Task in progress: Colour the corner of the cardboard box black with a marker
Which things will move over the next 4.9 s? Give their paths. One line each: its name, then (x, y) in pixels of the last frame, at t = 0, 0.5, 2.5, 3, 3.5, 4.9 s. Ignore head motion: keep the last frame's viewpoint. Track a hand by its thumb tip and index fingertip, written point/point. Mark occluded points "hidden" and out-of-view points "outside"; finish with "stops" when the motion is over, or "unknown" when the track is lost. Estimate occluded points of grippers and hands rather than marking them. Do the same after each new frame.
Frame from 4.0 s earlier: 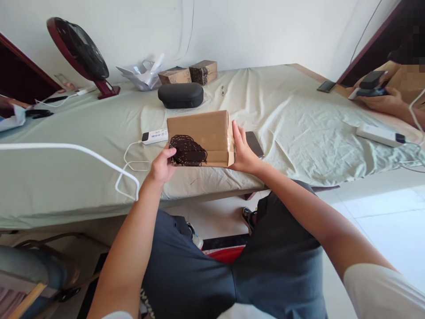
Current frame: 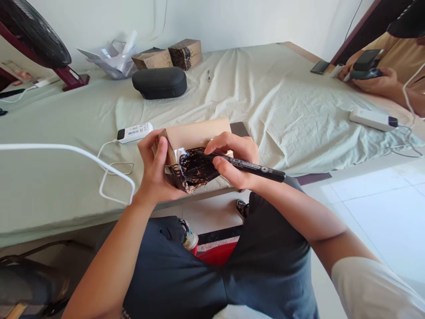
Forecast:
cardboard box with black corner: (195, 152) (196, 154) hidden hidden hidden (153, 141)
black marker: (246, 166) (247, 166) (243, 165) (225, 180) (231, 121) (202, 135)
right hand: (214, 158)/(209, 158) (215, 158)/(212, 157) (212, 158)/(209, 158) (200, 170)/(195, 168) (237, 109)/(226, 100) (203, 136)/(202, 124)

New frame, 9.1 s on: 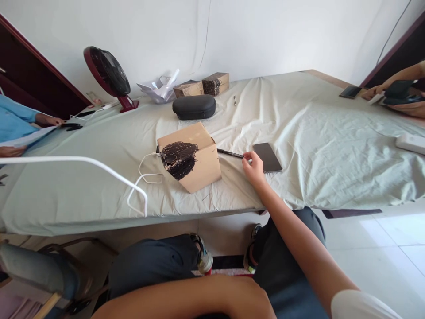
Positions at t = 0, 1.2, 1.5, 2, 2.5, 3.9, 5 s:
dark smartphone: (267, 158) (267, 158) (267, 158) (264, 155) (264, 158) (256, 155) (257, 157)
left hand: outside (174, 170)/(140, 144) (186, 174)/(149, 141) (188, 175)/(156, 141) stops
right hand: (244, 160)/(243, 158) (242, 162)/(240, 162) (248, 160)/(246, 159) (257, 165)/(262, 154) (256, 159)/(266, 153) (264, 149)/(249, 150) (258, 160)/(255, 153)

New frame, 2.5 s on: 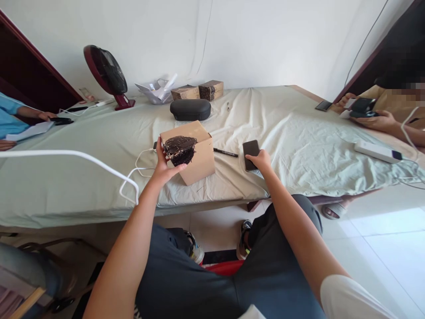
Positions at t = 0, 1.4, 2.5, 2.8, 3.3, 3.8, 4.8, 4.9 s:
dark smartphone: (252, 155) (245, 152) (246, 154) (246, 153) (247, 154) (248, 154) (251, 146) (250, 146)
right hand: (245, 156)/(254, 151) (252, 147)/(239, 148) (247, 157)/(244, 151) (245, 159)/(243, 152) (247, 156)/(243, 150) (247, 155)/(242, 151) (258, 143)/(245, 146) (257, 141)/(244, 145)

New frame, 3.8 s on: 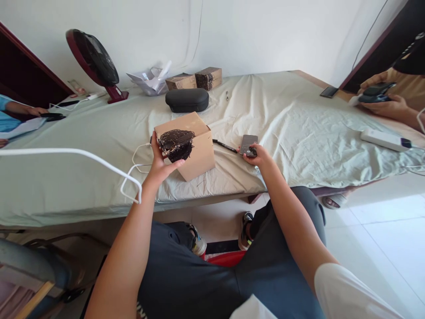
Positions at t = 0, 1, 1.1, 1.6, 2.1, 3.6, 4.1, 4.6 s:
cardboard box with black corner: (185, 145) (186, 145) (186, 145) (187, 144) (188, 141) (199, 141) (199, 140) (193, 131)
dark smartphone: (249, 146) (252, 138) (252, 138) (253, 141) (253, 142) hidden hidden hidden
right hand: (248, 147)/(243, 143) (260, 134)/(245, 138) (259, 132)/(245, 137) (255, 135)/(255, 139) (244, 144)/(249, 138) (233, 169)/(240, 111) stops

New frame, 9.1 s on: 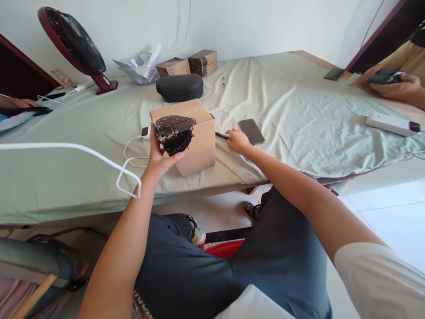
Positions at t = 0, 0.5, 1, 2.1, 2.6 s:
cardboard box with black corner: (184, 136) (185, 135) hidden (195, 132) (190, 138)
black marker: (225, 136) (226, 130) (232, 113) (251, 135) (242, 158)
right hand: (229, 139)/(225, 135) (228, 131)/(229, 134) (229, 122)/(235, 121) (244, 133)/(235, 128) (220, 150)/(220, 154)

